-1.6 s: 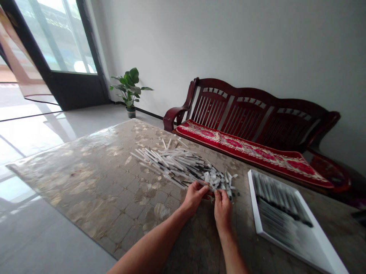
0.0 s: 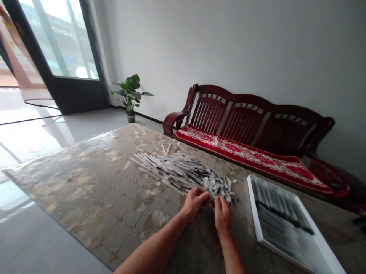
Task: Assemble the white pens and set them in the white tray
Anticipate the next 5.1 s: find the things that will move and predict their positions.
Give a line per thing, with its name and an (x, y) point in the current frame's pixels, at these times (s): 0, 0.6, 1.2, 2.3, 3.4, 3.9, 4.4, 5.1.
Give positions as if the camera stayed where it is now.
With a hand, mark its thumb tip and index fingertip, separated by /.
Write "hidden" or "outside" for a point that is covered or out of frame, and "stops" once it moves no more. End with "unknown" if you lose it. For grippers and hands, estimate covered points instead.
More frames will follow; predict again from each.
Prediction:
white pen: (209, 197) (209, 197) (208, 195) (214, 195) (215, 203) (239, 217) (252, 212) (267, 207)
left hand: (211, 192)/(207, 193) (211, 192)/(208, 194) (200, 197)/(206, 190) (206, 187)/(203, 188) (210, 198)/(208, 197) (216, 209)/(213, 200) (213, 199)/(211, 198) (199, 183)/(198, 184)
right hand: (216, 197)/(213, 201) (215, 197)/(212, 201) (216, 199)/(214, 207) (228, 199)/(228, 198) (218, 208)/(214, 205) (244, 223)/(238, 220) unknown

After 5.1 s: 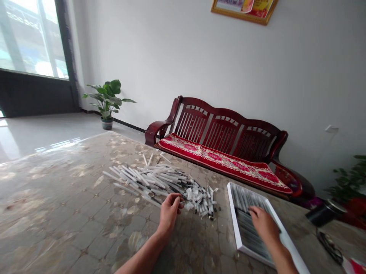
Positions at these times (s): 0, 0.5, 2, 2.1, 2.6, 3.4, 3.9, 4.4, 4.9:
white pen: hidden (155, 191) (157, 192) (158, 192) (159, 192) (177, 197) (175, 197) (174, 194) (180, 197)
left hand: (182, 196)/(181, 197) (156, 189)/(160, 191) (167, 187)/(166, 191) (166, 187)/(166, 191) (165, 187)/(167, 192) (182, 194)/(181, 199) (184, 195)/(181, 198) (181, 193)/(179, 195) (183, 195)/(181, 196)
right hand: (249, 212)/(245, 211) (184, 200)/(180, 198) (185, 188)/(184, 188) (186, 187)/(184, 188) (189, 199)/(185, 200) (190, 200)/(187, 197) (216, 201)/(214, 194) (222, 209)/(218, 209) (193, 200)/(193, 198)

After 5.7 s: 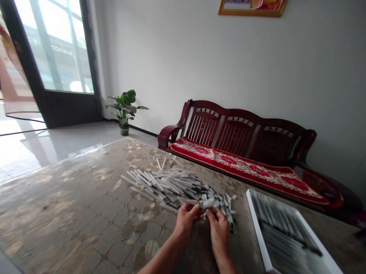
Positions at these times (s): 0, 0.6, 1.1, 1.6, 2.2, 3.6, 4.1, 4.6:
white pen: (200, 208) (203, 211) (202, 209) (204, 211) (203, 210) (201, 206) (210, 201) (214, 206)
left hand: (201, 204)/(197, 205) (204, 207)/(200, 208) (204, 207)/(200, 209) (206, 208)/(202, 210) (206, 209)/(202, 211) (198, 200)/(196, 203) (200, 210)/(205, 204) (201, 212)/(207, 207)
right hand: (207, 208)/(207, 208) (211, 210)/(207, 214) (210, 211)/(205, 212) (211, 211)/(205, 213) (209, 211)/(203, 215) (221, 208)/(220, 204) (219, 207)/(218, 200) (226, 211)/(222, 205)

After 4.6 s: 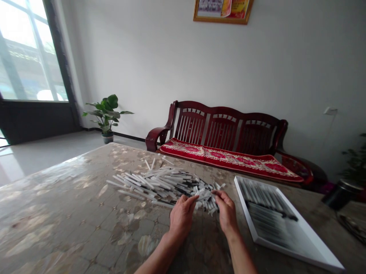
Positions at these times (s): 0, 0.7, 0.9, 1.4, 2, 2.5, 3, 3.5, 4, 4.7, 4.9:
white pen: (205, 195) (205, 204) (204, 198) (222, 202) (265, 212) hidden hidden hidden hidden hidden hidden
white pen: hidden hidden hidden hidden hidden (153, 190) (154, 190) (159, 192) (158, 193) (173, 193) (177, 194)
thin black pen refill: hidden hidden hidden hidden hidden hidden hidden (177, 202) (176, 201) (192, 198) (204, 188)
left hand: (193, 203)/(198, 197) (194, 206)/(200, 205) (194, 204)/(199, 201) (193, 206)/(196, 196) (183, 194)/(187, 194) (150, 191)/(157, 189) (153, 189)/(160, 190) (161, 187)/(164, 189) (161, 188)/(163, 189) (176, 187)/(176, 191) (180, 189)/(180, 192)
right hand: (215, 196)/(212, 192) (210, 205)/(205, 202) (208, 200)/(204, 200) (232, 206)/(227, 205) (275, 216)/(270, 215) (202, 205)/(197, 205) (185, 199)/(184, 198) (183, 202)/(180, 202) (184, 204)/(181, 200) (194, 202)/(191, 200) (197, 190)/(198, 190)

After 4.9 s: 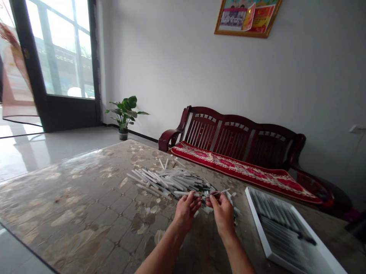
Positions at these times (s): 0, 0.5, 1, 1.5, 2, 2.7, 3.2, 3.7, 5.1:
white pen: (190, 196) (193, 197) (183, 189) (197, 200) (203, 203) (207, 206) stops
thin black pen refill: (217, 193) (207, 195) hidden hidden hidden hidden hidden hidden hidden
left hand: (194, 191)/(193, 194) (196, 192)/(195, 195) (186, 188)/(186, 188) (202, 197)/(200, 199) (207, 202)/(204, 202) (209, 202)/(205, 202) (210, 202)/(205, 203) (212, 203)/(207, 205) (213, 204)/(208, 206)
right hand: (211, 194)/(210, 195) (210, 194)/(209, 194) (209, 196)/(208, 192) (236, 220)/(232, 215) (220, 208)/(217, 205) (214, 210)/(212, 208) (214, 208)/(212, 209) (217, 206)/(213, 209) (220, 203)/(217, 218)

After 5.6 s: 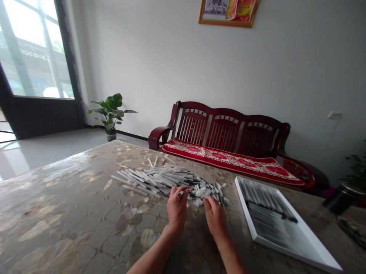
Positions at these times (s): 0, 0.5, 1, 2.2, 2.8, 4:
white pen: (185, 190) (182, 188) (194, 195) (227, 194) hidden hidden
left hand: (187, 190)/(190, 190) (183, 184)/(187, 187) (190, 188)/(189, 192) (196, 195)/(195, 195) (175, 184)/(178, 187) (166, 183)/(170, 185)
right hand: (205, 199)/(199, 200) (202, 206)/(196, 205) (205, 200)/(199, 195) (229, 196)/(223, 196) unknown

